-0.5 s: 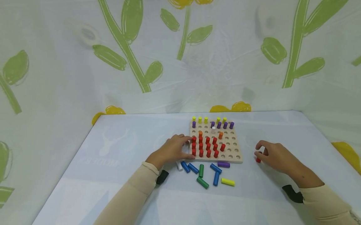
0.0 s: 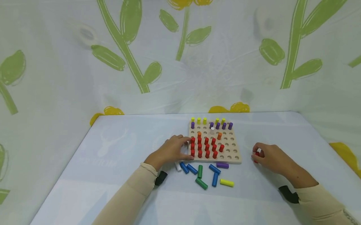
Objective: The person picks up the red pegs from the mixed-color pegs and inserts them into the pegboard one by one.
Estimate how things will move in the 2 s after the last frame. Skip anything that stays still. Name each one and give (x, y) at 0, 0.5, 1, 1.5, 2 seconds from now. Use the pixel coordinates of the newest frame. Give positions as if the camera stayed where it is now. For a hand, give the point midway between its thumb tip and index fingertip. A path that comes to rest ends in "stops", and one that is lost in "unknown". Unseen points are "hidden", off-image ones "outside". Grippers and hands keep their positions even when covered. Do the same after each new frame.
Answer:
red wooden peg: (256, 156) (253, 153) (242, 149) (230, 151) (226, 153)
right hand: (252, 158) (249, 155) (238, 152) (227, 154) (224, 156)

